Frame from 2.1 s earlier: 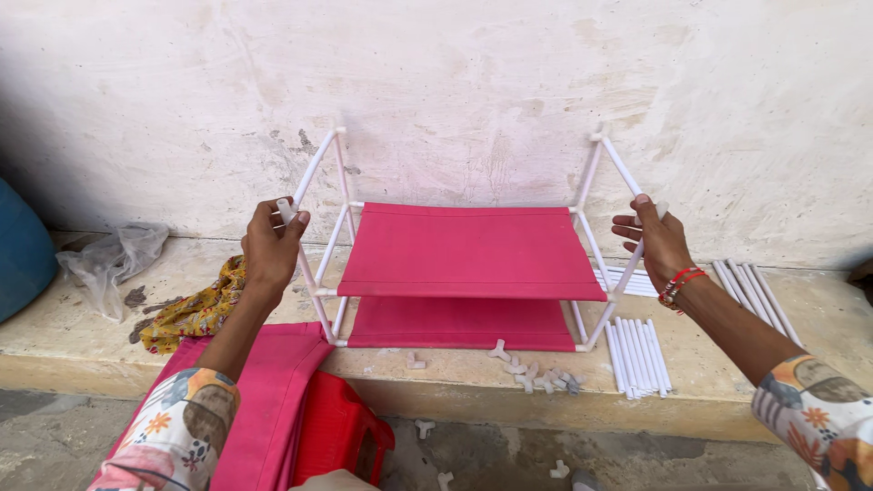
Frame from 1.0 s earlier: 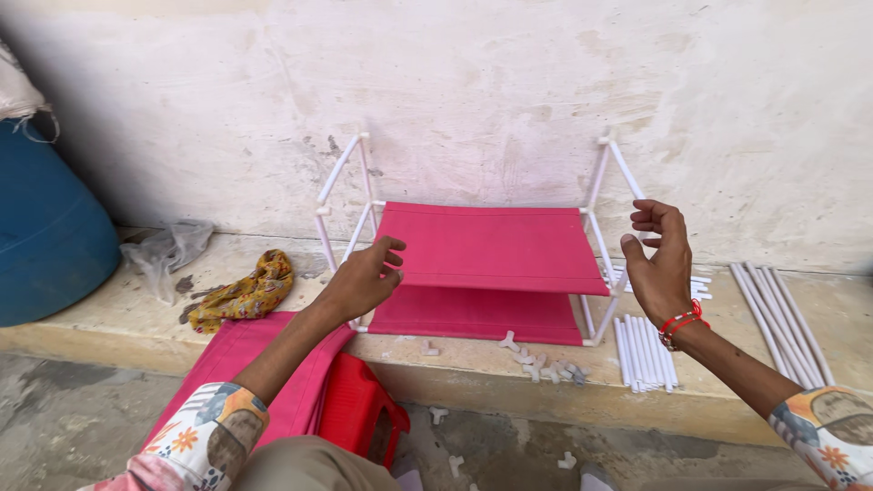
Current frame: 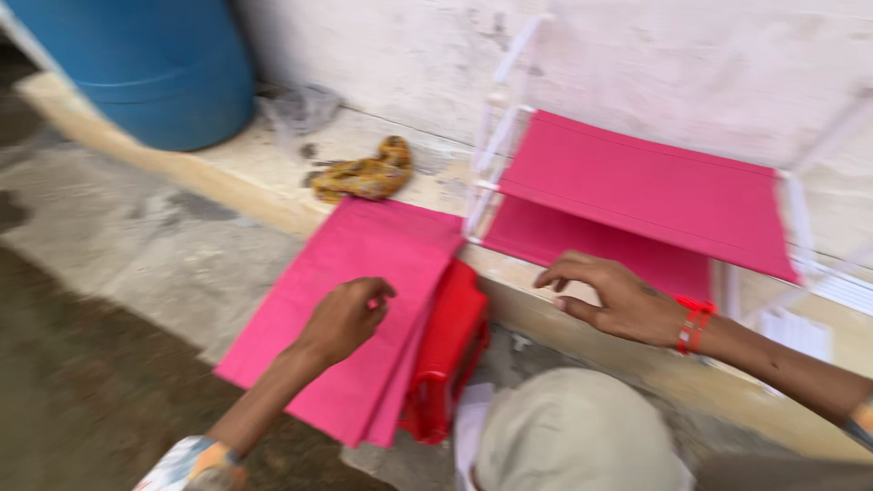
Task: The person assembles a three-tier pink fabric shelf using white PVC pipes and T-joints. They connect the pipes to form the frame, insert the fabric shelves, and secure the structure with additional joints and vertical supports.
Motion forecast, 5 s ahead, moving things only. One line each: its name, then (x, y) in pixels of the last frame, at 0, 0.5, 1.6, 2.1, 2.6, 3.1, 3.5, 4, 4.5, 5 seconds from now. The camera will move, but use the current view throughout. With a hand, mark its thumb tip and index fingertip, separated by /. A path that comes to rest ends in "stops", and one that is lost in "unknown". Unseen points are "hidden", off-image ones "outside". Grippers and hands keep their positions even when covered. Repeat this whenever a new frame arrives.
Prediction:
pink fabric shelf panel: (344, 280) (344, 280) (344, 280) (344, 280) (344, 280) (344, 280) (344, 280) (316, 327) (334, 315) (311, 136)
long white pipe: hidden hidden outside outside outside (503, 282) (400, 351) (438, 378) (496, 348) (494, 180)
long white pipe with a dark scuff: hidden hidden outside outside outside (508, 256) (434, 311) (473, 305) (524, 292) (535, 149)
left hand: (382, 302)/(387, 292) outside outside outside outside (435, 209)/(449, 211) (302, 344)/(314, 337) (269, 398)/(240, 401) (249, 316)/(231, 313) (212, 152)/(224, 158)
right hand: (551, 300)/(533, 278) outside outside outside outside (626, 326)/(614, 317) (516, 357)/(521, 362) (567, 380)/(573, 391) (620, 364)/(628, 380) (581, 230)/(572, 253)

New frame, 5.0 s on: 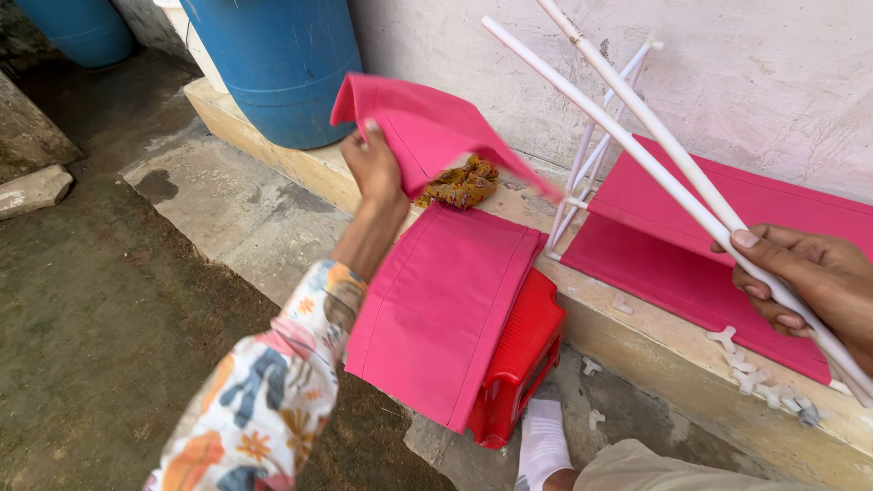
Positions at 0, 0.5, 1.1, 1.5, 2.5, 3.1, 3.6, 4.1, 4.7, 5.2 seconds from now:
pink fabric shelf panel: (436, 130) (476, 243) (498, 248) (498, 252) (493, 252) (527, 285) (512, 280) (516, 292) (496, 283) (478, 266)
long white pipe: (662, 177) (704, 378) (765, 437) (756, 422) (738, 397) (636, 379) (622, 375) (505, 332) (481, 326) (481, 326)
long white pipe with a dark scuff: (682, 157) (700, 361) (757, 417) (744, 395) (717, 366) (581, 308) (593, 295) (573, 226) (739, 337) (790, 393)
left hand: (371, 132)/(375, 140) (509, 298)/(507, 295) (547, 286)/(546, 288) (545, 272)/(546, 278) (542, 288)/(545, 297) (617, 351)/(617, 362) (610, 352)/(609, 361) (626, 367)/(630, 373) (605, 401)/(600, 406) (616, 276)/(631, 260)
right hand: (740, 242)/(721, 266) (806, 432)/(807, 457) outside outside (848, 443)/(842, 463) (660, 376)/(665, 377) (664, 380)/(672, 380) (621, 339)/(623, 337) (864, 423)/(870, 421) outside

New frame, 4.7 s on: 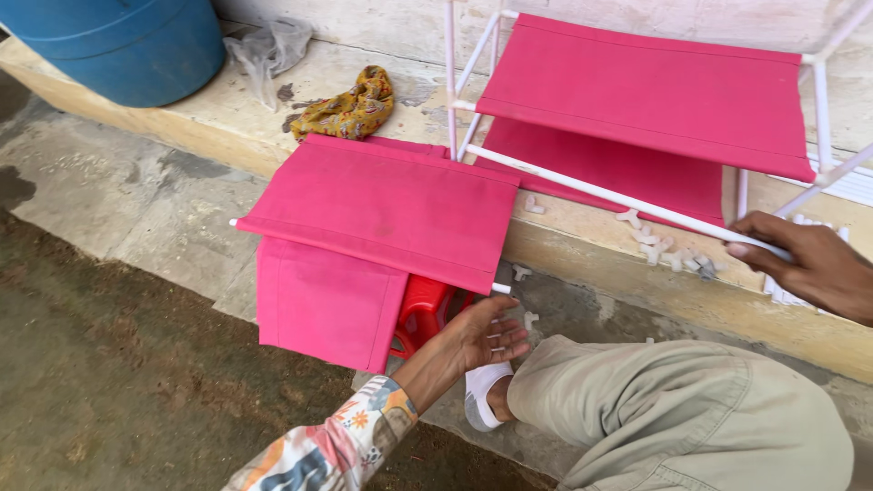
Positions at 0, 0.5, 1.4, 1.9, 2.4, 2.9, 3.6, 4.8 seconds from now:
pink fabric shelf panel: (385, 209) (372, 196) (377, 198) (388, 202) (399, 213) (397, 219) (404, 220) (391, 218)
long white pipe with a dark scuff: (628, 202) (678, 240) (651, 238) (552, 189) (445, 169) (442, 173) (456, 177) (399, 166)
left hand: (511, 296)/(512, 301) (515, 171)/(528, 150) (511, 168)/(522, 165) (533, 188)/(538, 185) (540, 207)/(544, 181) (541, 212)/(554, 183) (547, 205)/(556, 184) (361, 264)/(371, 255)
right hand: (729, 252)/(737, 249) (762, 292)/(763, 290) (728, 291)/(730, 293) (652, 220)/(649, 217) (543, 192)/(552, 177) (558, 210)/(561, 203) (561, 192)/(565, 185) (533, 192)/(526, 191)

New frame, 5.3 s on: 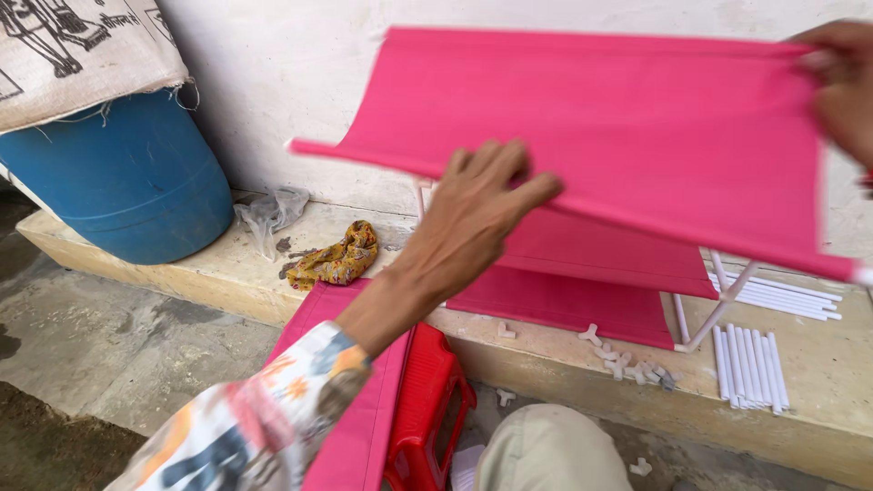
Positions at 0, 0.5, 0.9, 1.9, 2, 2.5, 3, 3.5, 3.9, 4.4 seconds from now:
pink fabric shelf panel: (587, 130) (724, 180) (628, 180) (586, 226) (580, 226) (575, 231) (575, 245) (582, 234) (587, 232) (590, 233)
long white pipe: (559, 202) (683, 234) (606, 219) (587, 219) (585, 218) (586, 225) (575, 243) (587, 226) stops
long white pipe with a dark scuff: (600, 41) (598, 103) (597, 139) (588, 224) hidden hidden hidden hidden hidden hidden
left hand: (503, 187)/(546, 189) (653, 216)/(674, 211) (582, 212)/(598, 207) (567, 207)/(563, 196) (537, 196)/(530, 190) (439, 192)/(446, 193) (438, 204)/(444, 198) (412, 188)/(404, 179) stops

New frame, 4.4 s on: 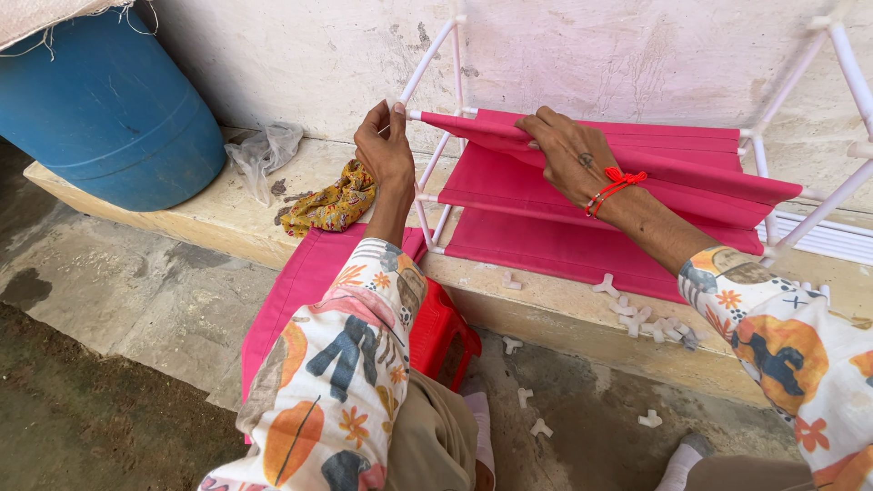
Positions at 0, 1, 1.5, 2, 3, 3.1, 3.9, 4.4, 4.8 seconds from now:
pink fabric shelf panel: (614, 166) (611, 170) (578, 144) (579, 148) (600, 133) (601, 132) (604, 131) (598, 120) (640, 143)
long white pipe: (607, 151) (603, 148) (580, 130) (588, 127) (603, 123) (602, 120) (612, 120) (605, 114) (602, 133)
left hand: (399, 105)/(386, 105) (431, 119)/(390, 110) (552, 78)/(560, 32) (857, 179)/(849, 164) (840, 152)/(872, 141) (839, 151)/outside (854, 145)/outside (864, 124)/outside (708, 84)/(715, 85)
right hand: (559, 148)/(526, 123) (544, 141)/(511, 120) (615, 138)/(614, 96) outside outside outside outside outside outside

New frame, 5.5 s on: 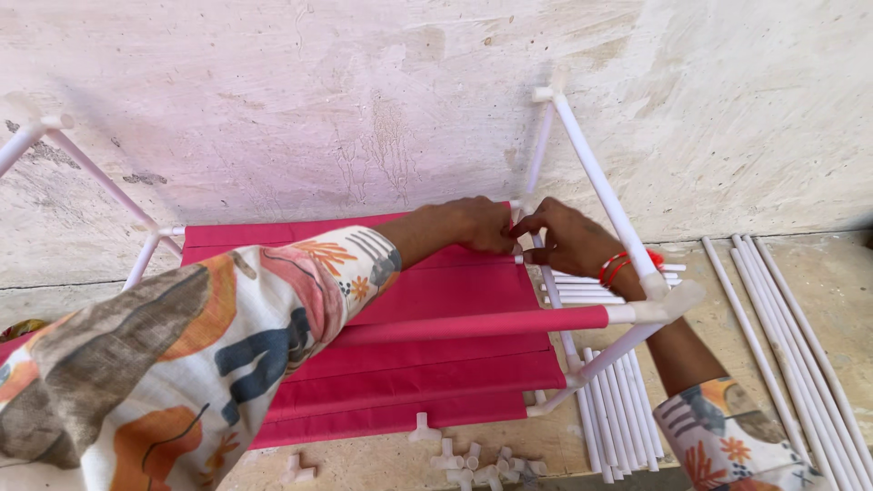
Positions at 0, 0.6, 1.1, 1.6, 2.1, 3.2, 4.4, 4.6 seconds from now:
pink fabric shelf panel: (396, 303) (384, 289) (386, 254) (329, 243) (336, 254) (312, 222) (292, 246) (275, 235)
long white pipe with a dark scuff: (362, 270) (355, 237) (331, 184) (291, 145) (297, 177) (274, 124) (313, 163) (290, 142)
left hand: (517, 250)/(498, 242) (509, 242)/(496, 222) (521, 115)/(509, 99) (527, 125)/(526, 100) (529, 118)/(526, 95) (517, 111)/(537, 60) (543, 125)/(545, 77) (544, 125)/(555, 80)
right hand: (525, 255)/(516, 236) (514, 233)/(504, 220) (598, 108)/(589, 103) (566, 130)/(572, 78) (566, 134)/(573, 80) (562, 141)/(567, 86) (566, 136)/(556, 94) (560, 130)/(559, 107)

